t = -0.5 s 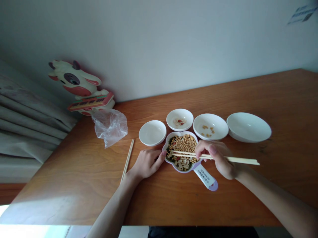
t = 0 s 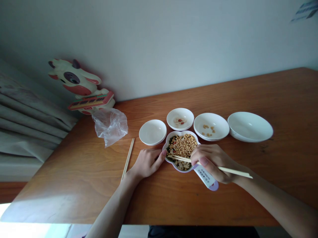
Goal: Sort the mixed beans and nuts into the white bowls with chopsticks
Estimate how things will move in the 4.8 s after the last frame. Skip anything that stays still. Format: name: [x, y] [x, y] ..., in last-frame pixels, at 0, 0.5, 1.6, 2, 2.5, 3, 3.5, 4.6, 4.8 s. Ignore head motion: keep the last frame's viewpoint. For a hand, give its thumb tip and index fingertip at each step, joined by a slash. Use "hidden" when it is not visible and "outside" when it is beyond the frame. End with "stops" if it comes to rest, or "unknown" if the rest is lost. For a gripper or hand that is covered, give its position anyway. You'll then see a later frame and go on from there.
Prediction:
pair of wooden chopsticks: [211, 166] [212, 169] [211, 170] [234, 160] [262, 136] [244, 135] [237, 137] [210, 162] [210, 163]
pale peanut half: hidden hidden [170, 155] [178, 144] [200, 121] [194, 118] hidden hidden hidden
right hand: [200, 161]/[195, 168] [203, 168]/[194, 169] [201, 166]/[194, 172] [232, 148]/[210, 159] [292, 120]/[243, 135] [254, 121]/[224, 131] [240, 124]/[219, 132] [201, 155]/[195, 164] [201, 157]/[195, 165]

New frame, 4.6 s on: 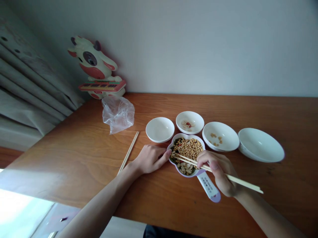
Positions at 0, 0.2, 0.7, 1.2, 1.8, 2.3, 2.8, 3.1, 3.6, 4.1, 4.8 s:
pair of wooden chopsticks: [218, 173] [218, 173] [218, 172] [234, 163] [236, 160] [224, 173] [215, 173] [216, 173] [239, 166] [236, 160] [235, 160]
pale peanut half: hidden hidden hidden hidden hidden hidden hidden [176, 154] [191, 134] [194, 130] [194, 130]
right hand: [210, 163]/[201, 171] [210, 165]/[200, 172] [214, 162]/[202, 172] [239, 156]/[218, 154] [238, 150]/[219, 152] [225, 163]/[207, 170] [207, 165]/[198, 170] [210, 163]/[201, 171] [244, 156]/[219, 157] [238, 148]/[218, 150] [234, 148]/[217, 151]

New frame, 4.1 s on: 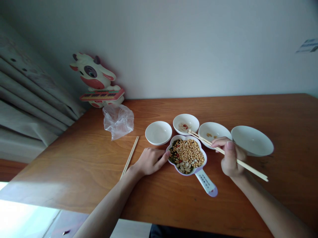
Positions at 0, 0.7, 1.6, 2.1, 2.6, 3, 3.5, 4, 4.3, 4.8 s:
pair of wooden chopsticks: [228, 155] [227, 156] [226, 155] [220, 161] [216, 161] [217, 161] [214, 161] [214, 161] [215, 160] [223, 157]
pale peanut half: hidden hidden hidden hidden hidden hidden hidden [177, 149] [177, 149] [180, 141]
right hand: [229, 145]/[212, 148] [225, 144]/[212, 149] [224, 144]/[212, 149] [220, 152]/[205, 160] [212, 151]/[203, 160] [211, 150]/[203, 160] [209, 151]/[200, 160] [208, 151]/[200, 160] [210, 150]/[200, 160] [222, 145]/[208, 154]

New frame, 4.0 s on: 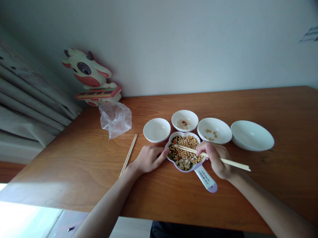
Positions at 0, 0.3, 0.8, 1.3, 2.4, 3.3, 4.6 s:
pair of wooden chopsticks: [213, 157] [214, 156] [222, 153] [228, 151] [225, 159] [225, 155] [211, 158]
pale peanut half: [176, 146] [176, 146] [179, 138] [185, 133] hidden hidden hidden
right hand: [207, 147]/[199, 156] [209, 146]/[199, 156] [221, 141]/[207, 151] [228, 138]/[211, 147] [222, 149]/[209, 153] [224, 145]/[208, 147] [206, 150]/[197, 156]

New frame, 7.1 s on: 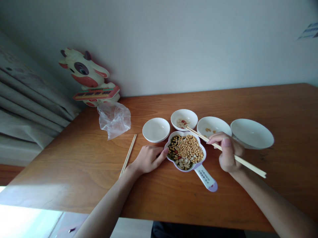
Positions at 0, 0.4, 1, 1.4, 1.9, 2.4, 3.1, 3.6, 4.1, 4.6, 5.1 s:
pair of wooden chopsticks: [226, 151] [227, 155] [224, 155] [221, 155] [222, 154] [220, 156] [239, 146] [236, 142] [236, 144] [229, 152] [228, 151]
pale peanut half: hidden hidden hidden hidden hidden [181, 160] [186, 135] [190, 122] hidden hidden hidden
right hand: [224, 141]/[209, 144] [228, 145]/[210, 149] [229, 139]/[211, 161] [224, 141]/[208, 162] [226, 140]/[208, 162] [223, 141]/[206, 162] [258, 130]/[224, 145] [250, 128]/[221, 136] [247, 129]/[220, 139] [236, 139]/[211, 151] [231, 139]/[209, 152]

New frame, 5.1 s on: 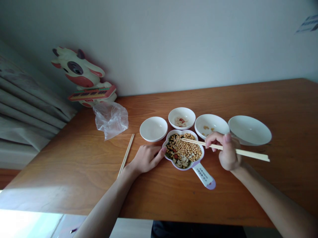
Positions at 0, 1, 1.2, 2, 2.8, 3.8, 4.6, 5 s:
pair of wooden chopsticks: [225, 149] [229, 151] [247, 151] [263, 148] [242, 152] [240, 152] [232, 146] [227, 148]
purple flower-shaped scoop of mixed beans and nuts: [184, 151] [184, 151] [184, 151] [184, 151] [184, 151] [182, 159] [185, 153] [185, 153]
yellow soybean: hidden [184, 139] [192, 129] hidden hidden hidden hidden hidden
left hand: [165, 149]/[158, 160] [165, 149]/[158, 160] [165, 149]/[158, 160] [164, 149]/[157, 159] [165, 149]/[159, 158] [168, 175]/[165, 171] [180, 184]/[173, 177] [168, 156]/[160, 163]
right hand: [228, 136]/[207, 150] [233, 139]/[211, 151] [255, 138]/[221, 146] [277, 139]/[237, 138] [247, 138]/[220, 151] [246, 139]/[220, 149] [242, 132]/[218, 147] [232, 136]/[212, 149]

